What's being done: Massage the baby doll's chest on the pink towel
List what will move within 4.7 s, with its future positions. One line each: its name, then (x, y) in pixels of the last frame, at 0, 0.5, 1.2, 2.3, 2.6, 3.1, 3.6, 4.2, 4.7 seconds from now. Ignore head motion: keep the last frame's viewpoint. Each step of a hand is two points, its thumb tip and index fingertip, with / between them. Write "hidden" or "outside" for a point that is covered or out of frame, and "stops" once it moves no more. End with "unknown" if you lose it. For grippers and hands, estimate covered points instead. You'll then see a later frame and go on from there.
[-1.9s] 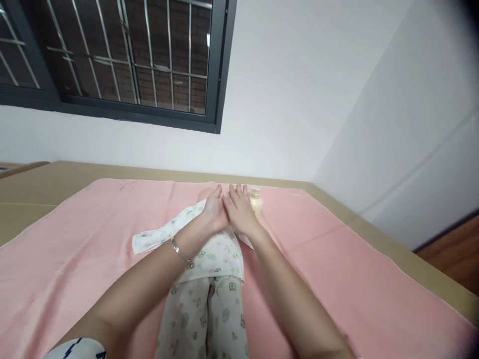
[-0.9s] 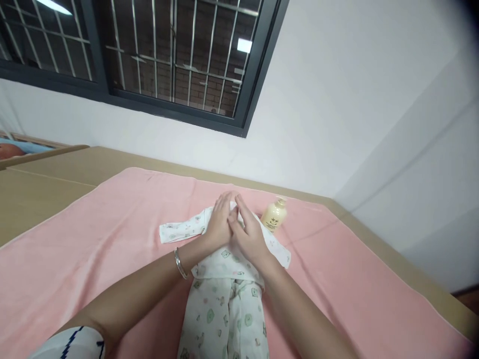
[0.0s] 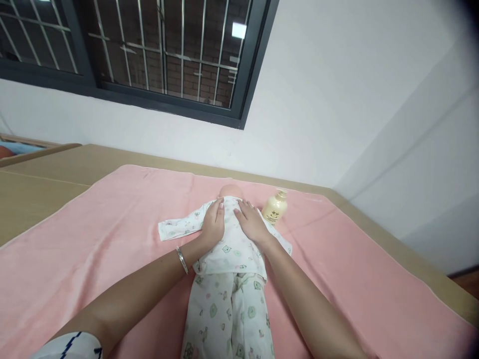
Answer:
left hand: (221, 204)/(226, 198) (223, 205)/(227, 198) (232, 216)/(233, 206) (227, 213)/(228, 204) (226, 211)/(229, 204) (230, 216)/(234, 208) (231, 216)/(233, 208) (229, 213)/(229, 205) (228, 211)/(226, 204)

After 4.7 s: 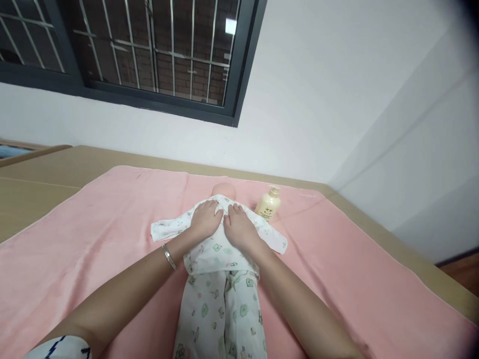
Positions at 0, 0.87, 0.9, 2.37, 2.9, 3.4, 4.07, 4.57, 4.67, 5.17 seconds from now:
left hand: (221, 209)/(220, 202) (224, 211)/(229, 208) (223, 210)/(228, 207) (218, 208)/(222, 202) (261, 190)/(270, 191) (252, 177)/(275, 182) (262, 210)/(269, 200) (253, 238)/(244, 198) unknown
right hand: (227, 214)/(229, 205) (230, 207)/(230, 202) (228, 209)/(230, 202) (225, 213)/(222, 201) (277, 189)/(276, 175) (266, 187)/(262, 184) (265, 196)/(265, 179) (244, 282)/(254, 221) (258, 290)/(257, 221) (240, 208)/(236, 189)

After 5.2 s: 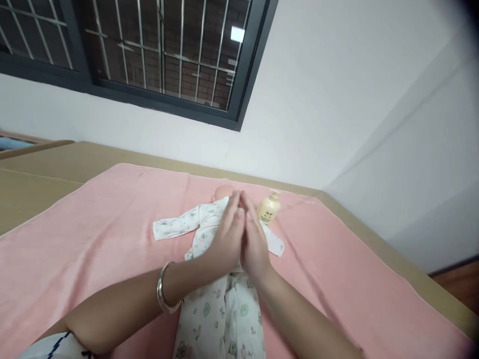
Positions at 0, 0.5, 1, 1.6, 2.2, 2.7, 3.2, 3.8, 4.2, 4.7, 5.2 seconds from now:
baby doll in white patterned pajamas: (222, 278) (224, 254) stops
left hand: (240, 207)/(241, 189) (221, 205)/(223, 202) (219, 205)/(223, 204) (225, 214)/(224, 204) (228, 218)/(232, 213) (229, 219)/(232, 213) (223, 211)/(224, 204) (227, 217)/(225, 206) (223, 212)/(221, 202) (224, 211)/(223, 204) (226, 215)/(223, 205)
right hand: (246, 209)/(241, 191) (229, 209)/(232, 202) (231, 208)/(230, 202) (230, 207)/(227, 201) (234, 208)/(231, 207) (234, 210)/(231, 204) (229, 214)/(229, 205) (231, 211)/(233, 202) (226, 211)/(228, 205) (228, 210)/(229, 207) (231, 207)/(232, 206)

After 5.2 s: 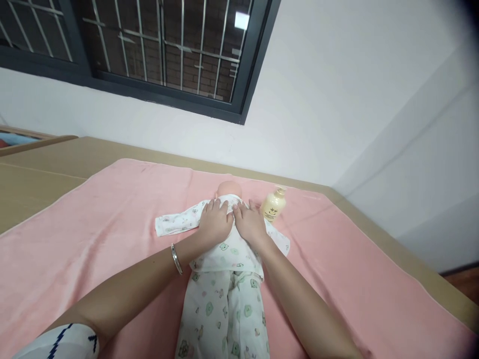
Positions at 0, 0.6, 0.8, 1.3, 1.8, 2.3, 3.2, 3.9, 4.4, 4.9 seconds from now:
left hand: (229, 212)/(227, 201) (229, 212)/(227, 202) (231, 214)/(230, 204) (231, 213)/(232, 205) (225, 208)/(216, 194) (228, 208)/(227, 199) (225, 205)/(228, 200) (223, 207)/(227, 201) (223, 204)/(228, 200) (257, 178)/(270, 182)
right hand: (235, 204)/(236, 203) (234, 206)/(238, 201) (234, 206)/(236, 202) (236, 203)/(238, 200) (235, 211)/(229, 215) (236, 204)/(234, 199) (233, 209)/(228, 199) (231, 209)/(226, 200) (236, 209)/(229, 200) (277, 197)/(277, 179)

